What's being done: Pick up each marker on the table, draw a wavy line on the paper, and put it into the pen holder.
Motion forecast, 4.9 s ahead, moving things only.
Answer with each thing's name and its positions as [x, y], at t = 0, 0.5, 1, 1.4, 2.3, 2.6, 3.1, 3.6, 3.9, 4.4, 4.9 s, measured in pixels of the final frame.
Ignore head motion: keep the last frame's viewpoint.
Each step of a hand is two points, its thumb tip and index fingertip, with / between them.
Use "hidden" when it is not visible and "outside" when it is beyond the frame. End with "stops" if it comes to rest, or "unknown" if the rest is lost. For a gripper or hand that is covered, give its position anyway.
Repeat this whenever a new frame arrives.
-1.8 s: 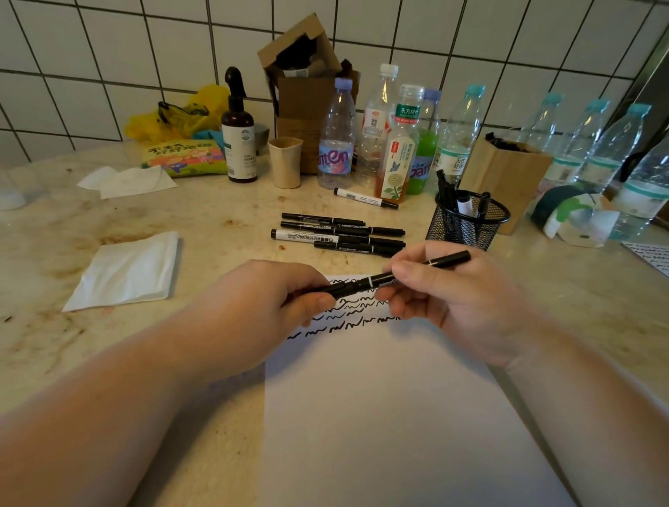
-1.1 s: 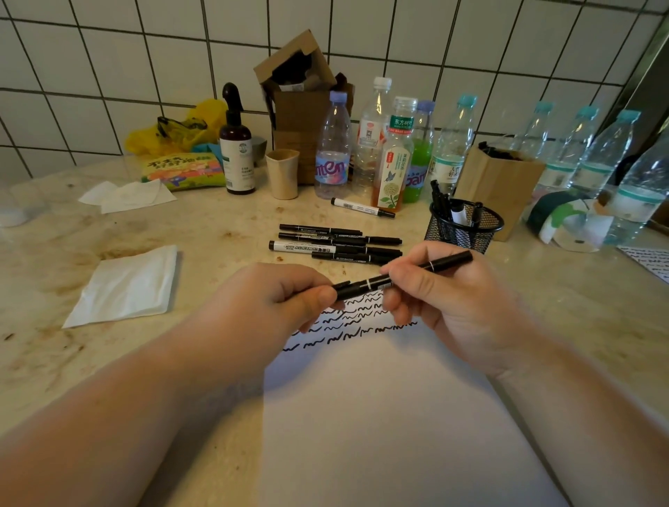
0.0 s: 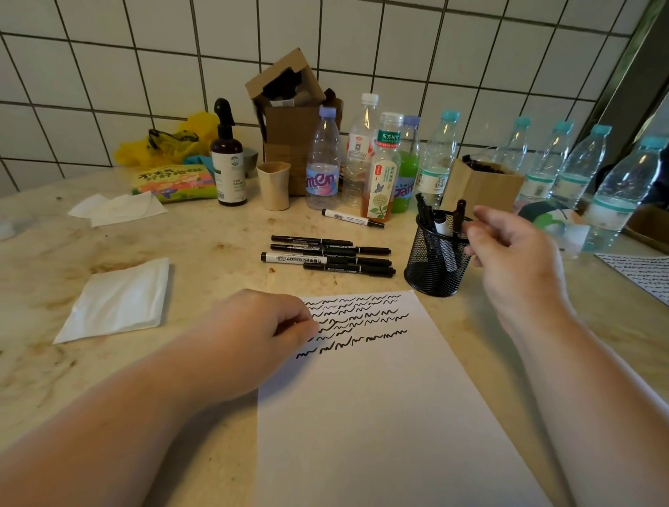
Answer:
black double-ended marker: [349, 269] [349, 269] [349, 278] [371, 268] [414, 290] [345, 329] [333, 336] [370, 312] [389, 284] [359, 292] [368, 287]
left hand: [315, 318]/[307, 336] [317, 320]/[315, 331] [317, 319]/[312, 329] [306, 318]/[307, 336] [299, 286]/[285, 325] [291, 312]/[281, 332] [288, 308]/[272, 337] [286, 308]/[284, 329] [293, 308]/[304, 314] [309, 303]/[314, 315] [322, 308]/[333, 321]
right hand: [472, 226]/[474, 204] [375, 280]/[363, 275] [356, 275]/[359, 267] [363, 269]/[362, 276] [387, 295]/[394, 299] [322, 322]/[315, 339] [308, 335]/[302, 353] [345, 308]/[342, 326] [374, 272]/[362, 283] [361, 288]/[346, 287] [369, 274]/[357, 287]

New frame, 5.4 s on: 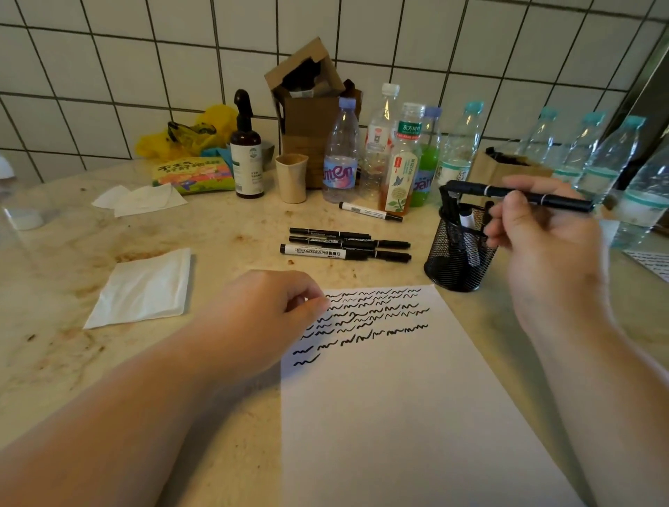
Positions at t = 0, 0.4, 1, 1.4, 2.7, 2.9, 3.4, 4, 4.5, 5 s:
black double-ended marker: [518, 195] [523, 208] [506, 216] [492, 222] stops
white marker with black cap: [324, 252] [324, 252] [324, 252] [321, 251] [380, 277] [383, 281] [393, 285] [380, 304] [369, 314] [378, 308]
left hand: [328, 295]/[328, 309] [326, 299]/[324, 313] [327, 303]/[325, 320] [311, 297]/[321, 308] [341, 296]/[343, 299] [341, 295]/[342, 310] [346, 310]/[329, 343] [318, 285]/[314, 297] [318, 296]/[304, 316] [318, 296]/[309, 309]
right hand: [512, 195]/[506, 179] [525, 192]/[517, 193] [466, 197]/[460, 194] [352, 257]/[338, 241] [362, 259]/[336, 281] [359, 263]/[339, 284] [371, 282]/[354, 299] [352, 307]/[352, 326] [340, 320]/[341, 332] [354, 310]/[355, 329]

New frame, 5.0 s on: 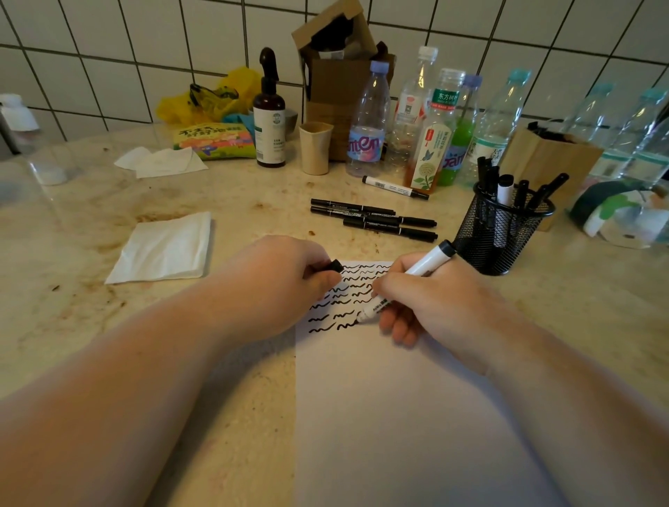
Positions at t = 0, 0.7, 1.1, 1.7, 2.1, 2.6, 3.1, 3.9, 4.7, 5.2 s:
white marker with black cap: [403, 283] [412, 254] [405, 253] [424, 232] [643, 130] [543, 199] hidden hidden hidden hidden
black double-ended marker: [390, 229] [390, 229] [390, 229] [390, 229] [390, 229] [390, 229] [390, 229] [404, 225] [419, 267] [434, 279]
left hand: [340, 267]/[330, 281] [347, 275]/[355, 270] [352, 260]/[354, 282] [364, 255]/[368, 269] [352, 257]/[336, 286] [349, 265]/[320, 293] [348, 273]/[328, 301] [347, 272]/[339, 295] [371, 282]/[370, 299] [347, 264]/[343, 283]
right hand: [378, 284]/[378, 304] [404, 237]/[386, 250] [399, 243]/[394, 255] [413, 222]/[401, 230] [649, 115]/[623, 125] [549, 164]/[565, 153] [423, 236]/[413, 235] [401, 234]/[402, 235] [405, 254]/[382, 271] [402, 272]/[395, 291]

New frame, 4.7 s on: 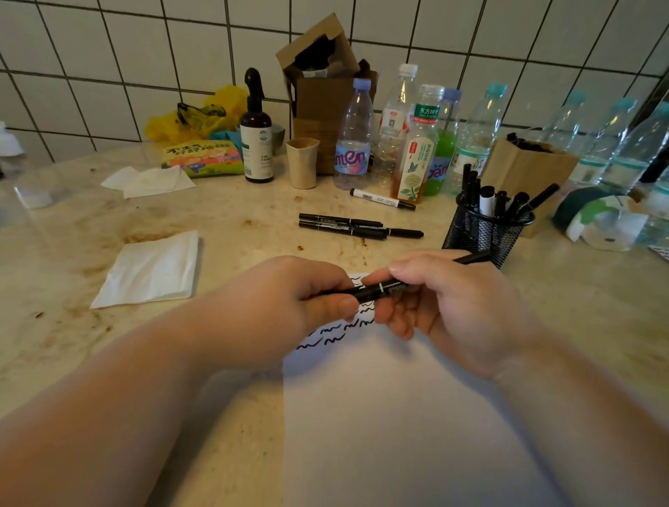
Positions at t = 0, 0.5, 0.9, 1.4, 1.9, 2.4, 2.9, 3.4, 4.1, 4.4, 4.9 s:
black double-ended marker: [402, 282] [419, 293] [413, 297] [415, 298] [436, 273] [435, 264] [399, 278] [412, 258] [542, 201] [513, 217] hidden
left hand: [357, 298]/[357, 315] [333, 280]/[330, 299] [333, 284]/[334, 291] [328, 290]/[327, 300] [330, 290]/[336, 290] [334, 283]/[347, 283] [350, 286]/[355, 299] [353, 278]/[363, 281] [338, 280]/[341, 294] [338, 282]/[340, 296] [334, 289]/[339, 299]
right hand: [390, 268]/[367, 287] [389, 286]/[382, 306] [379, 294]/[378, 313] [383, 297]/[385, 314] [404, 256]/[402, 276] [423, 251]/[411, 263] [399, 270]/[383, 274] [409, 251]/[398, 259] [537, 184]/[534, 185] [545, 179]/[559, 167] [378, 246]/[366, 231]

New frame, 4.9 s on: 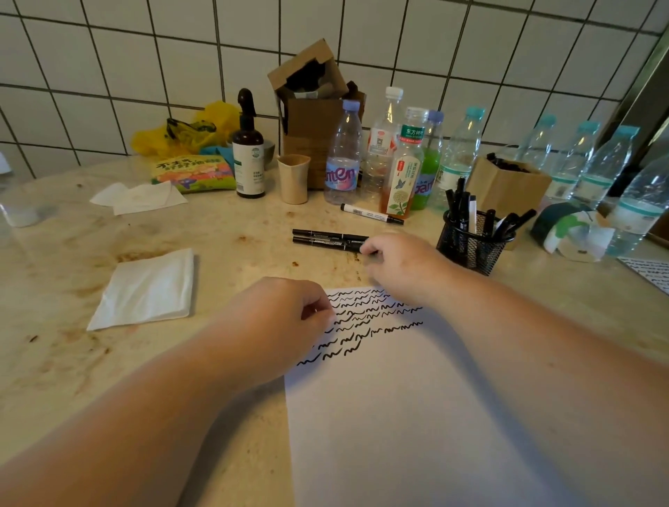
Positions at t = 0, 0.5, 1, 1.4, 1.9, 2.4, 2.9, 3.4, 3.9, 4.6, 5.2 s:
black double-ended marker: [333, 245] [342, 252] [422, 267] [401, 300] [439, 289] [422, 308] [422, 308] [436, 293] [414, 290] [409, 301] [564, 205]
left hand: [332, 305]/[337, 314] [330, 299]/[338, 305] [336, 300]/[341, 308] [359, 315]/[357, 328] [336, 282]/[332, 309] [333, 299]/[333, 310] [334, 303]/[331, 315] [335, 305]/[333, 313] [341, 308]/[345, 313] [362, 321]/[366, 335] [349, 311]/[347, 314]
right hand: [371, 262]/[358, 247] [358, 259]/[365, 258] [390, 298]/[392, 294] [389, 282]/[362, 301] [407, 280]/[402, 301] [389, 303]/[395, 320] [390, 304]/[395, 320] [403, 283]/[408, 301] [411, 276]/[396, 288] [401, 298]/[394, 301] [550, 191]/[525, 206]

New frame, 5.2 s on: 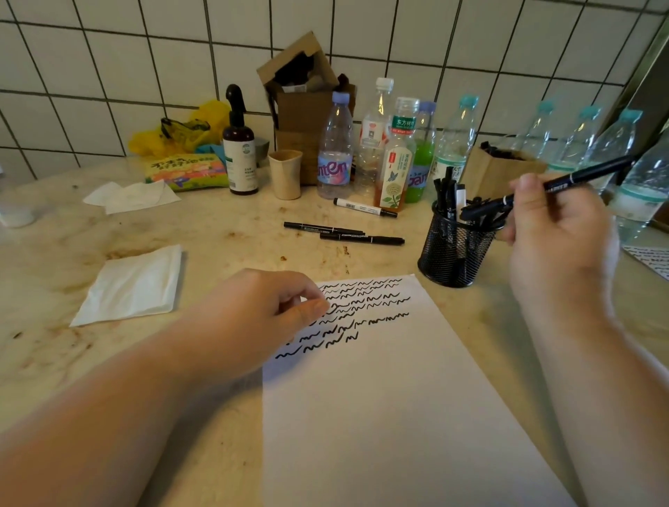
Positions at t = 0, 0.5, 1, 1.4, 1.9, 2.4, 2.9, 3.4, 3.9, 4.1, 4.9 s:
black double-ended marker: [548, 187] [498, 199] hidden hidden hidden hidden hidden hidden hidden hidden hidden
black double-ended marker: [362, 238] [362, 238] [362, 238] [357, 238] [372, 241] [375, 280] [460, 264] [421, 285] [416, 291] [418, 290] [412, 270]
left hand: [330, 302]/[330, 306] [319, 295]/[319, 308] [319, 298]/[322, 309] [316, 292]/[324, 301] [316, 296]/[323, 303] [339, 298]/[336, 308] [328, 319]/[320, 349] [312, 291]/[307, 314] [311, 293]/[304, 319] [310, 292]/[304, 319] [319, 296]/[319, 311]
right hand: [535, 173]/[511, 191] [500, 190]/[514, 179] [385, 242]/[376, 241] [381, 245]/[367, 232] [363, 237]/[362, 242] [367, 277]/[351, 279] [424, 269]/[434, 275] [390, 288]/[386, 301] [388, 296]/[388, 311] [391, 295]/[389, 309] [396, 259]/[377, 271]

